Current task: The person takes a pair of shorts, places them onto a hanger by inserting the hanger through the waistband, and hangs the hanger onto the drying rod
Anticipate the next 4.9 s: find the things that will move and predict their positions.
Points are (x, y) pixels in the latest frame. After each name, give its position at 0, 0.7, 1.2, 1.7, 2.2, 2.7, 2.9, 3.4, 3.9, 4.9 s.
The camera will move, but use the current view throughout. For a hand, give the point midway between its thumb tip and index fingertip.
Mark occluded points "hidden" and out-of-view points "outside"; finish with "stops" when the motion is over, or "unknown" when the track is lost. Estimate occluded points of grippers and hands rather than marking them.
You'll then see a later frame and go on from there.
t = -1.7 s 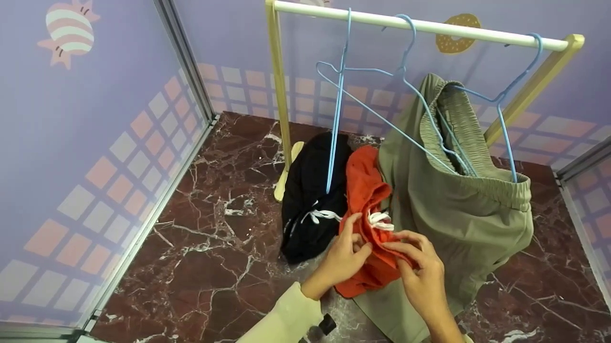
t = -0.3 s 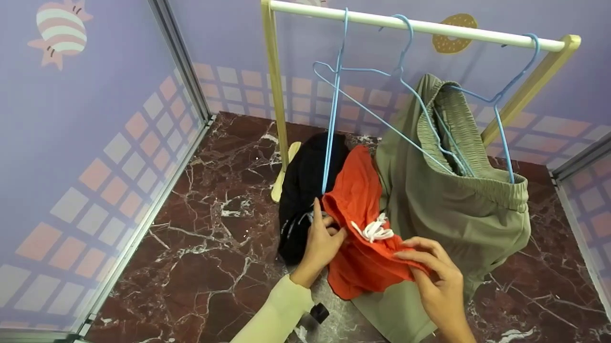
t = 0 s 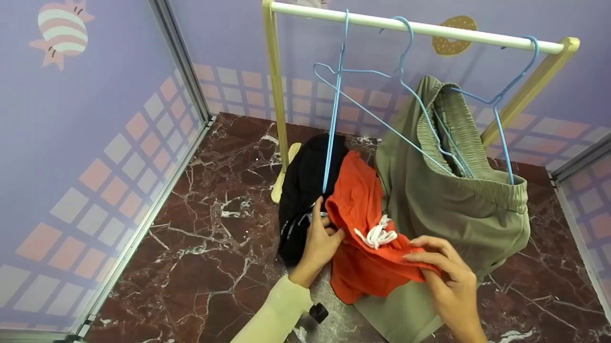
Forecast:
orange shorts with white drawstring: (368, 236) (383, 241) (396, 242) (401, 244) (395, 250) (386, 253) (381, 254) (375, 257) (376, 258) (369, 261)
left hand: (330, 208) (334, 213) (334, 222) (332, 225) (327, 225) (334, 229) (335, 230) (334, 233) (345, 243) (344, 231)
right hand: (408, 254) (451, 240) (478, 224) (490, 212) (463, 217) (440, 226) (431, 229) (421, 232) (426, 230) (409, 238)

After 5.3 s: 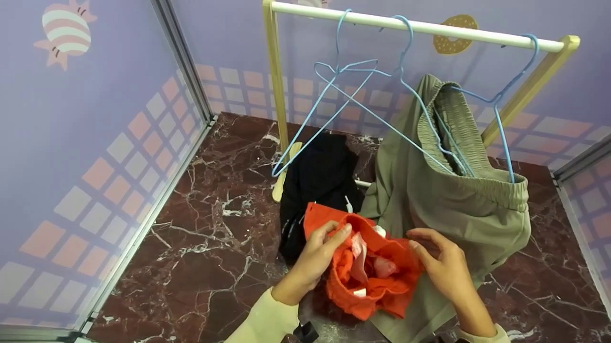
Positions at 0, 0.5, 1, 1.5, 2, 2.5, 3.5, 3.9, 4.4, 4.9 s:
blue wire hanger: (390, 102) (390, 102) (390, 102) (390, 102) (390, 103) (380, 104) (380, 104) (379, 108) (385, 105) (395, 106)
right hand: (405, 232) (424, 203) (435, 175) (443, 152) (438, 153) (418, 166) (399, 164) (404, 159) (410, 160) (417, 164)

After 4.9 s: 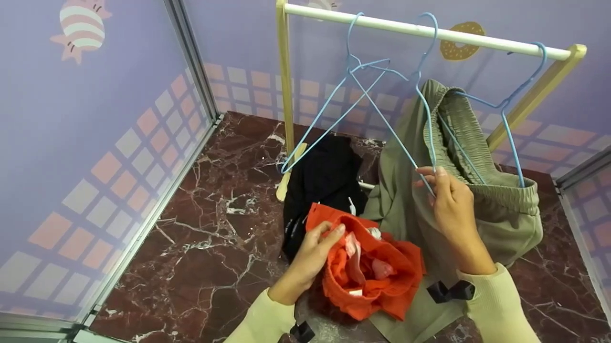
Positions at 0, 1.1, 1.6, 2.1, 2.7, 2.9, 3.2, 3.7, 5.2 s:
orange shorts with white drawstring: (368, 265) (367, 264) (366, 265) (367, 264) (366, 261) (364, 260) (362, 259) (361, 259) (356, 256)
blue wire hanger: (402, 109) (426, 118) (427, 120) (429, 122) (436, 138) (435, 145) (436, 157) (424, 181) (402, 225)
left hand: (340, 229) (336, 227) (336, 226) (334, 225) (329, 218) (327, 215) (322, 213) (320, 211) (307, 194)
right hand: (422, 166) (445, 179) unknown

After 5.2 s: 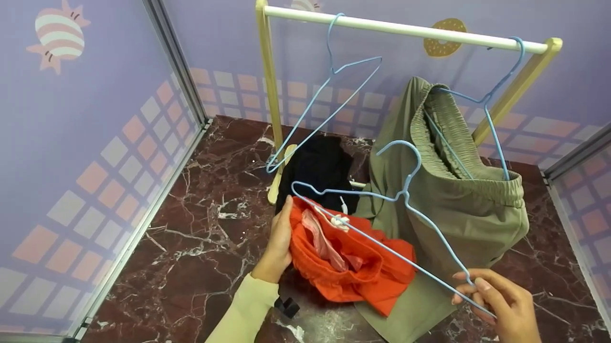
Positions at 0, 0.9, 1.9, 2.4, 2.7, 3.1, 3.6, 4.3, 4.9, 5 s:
blue wire hanger: (391, 223) (390, 236) (372, 236) (359, 232) (354, 232) (353, 233) (348, 234) (344, 234) stops
left hand: (297, 196) (299, 195) (305, 198) (311, 201) (311, 201) (314, 202) (327, 209) (337, 219) stops
right hand: (464, 273) (473, 279) (448, 282) (434, 281) (428, 279) (423, 278) (416, 277) (404, 279) stops

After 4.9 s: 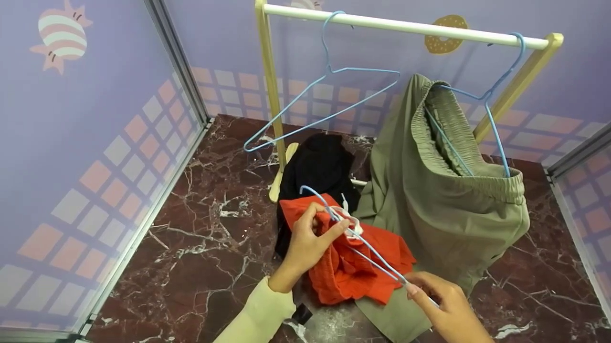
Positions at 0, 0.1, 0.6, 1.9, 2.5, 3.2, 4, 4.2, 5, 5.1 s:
orange shorts with white drawstring: (350, 254) (350, 254) (349, 254) (347, 254) (348, 256) (352, 257) (359, 260) (362, 263) (367, 262) (367, 261)
left hand: (334, 218) (333, 217) (325, 211) (325, 210) (324, 211) (309, 205) (306, 205) (307, 205) (312, 207) (313, 208)
right hand: (401, 280) (402, 280) (402, 271) (363, 261) (361, 265) (378, 269) (405, 266) (410, 263) (426, 257) (428, 257)

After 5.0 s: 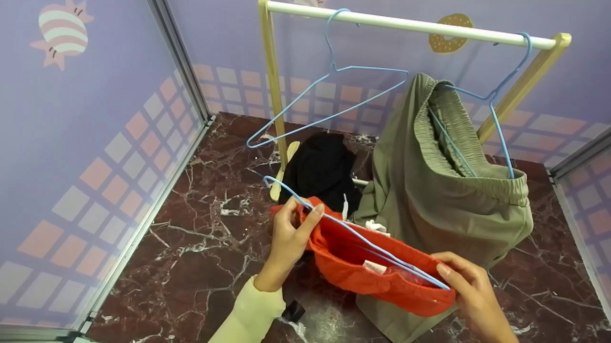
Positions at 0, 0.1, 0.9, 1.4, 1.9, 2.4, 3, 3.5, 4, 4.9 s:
orange shorts with white drawstring: (368, 262) (369, 261) (365, 254) (360, 252) (355, 246) (352, 248) (346, 247) (342, 250) (340, 254) (346, 251)
blue wire hanger: (344, 234) (344, 234) (339, 233) (334, 231) (329, 229) (330, 229) (331, 231) (328, 232) (328, 233) (342, 226)
left hand: (314, 207) (315, 207) (317, 210) (321, 205) (323, 207) (325, 208) (332, 213) (325, 211) (327, 210) (311, 203)
right hand: (428, 258) (430, 258) (435, 261) (434, 254) (437, 246) (420, 239) (404, 227) (391, 244) (387, 258) (411, 253)

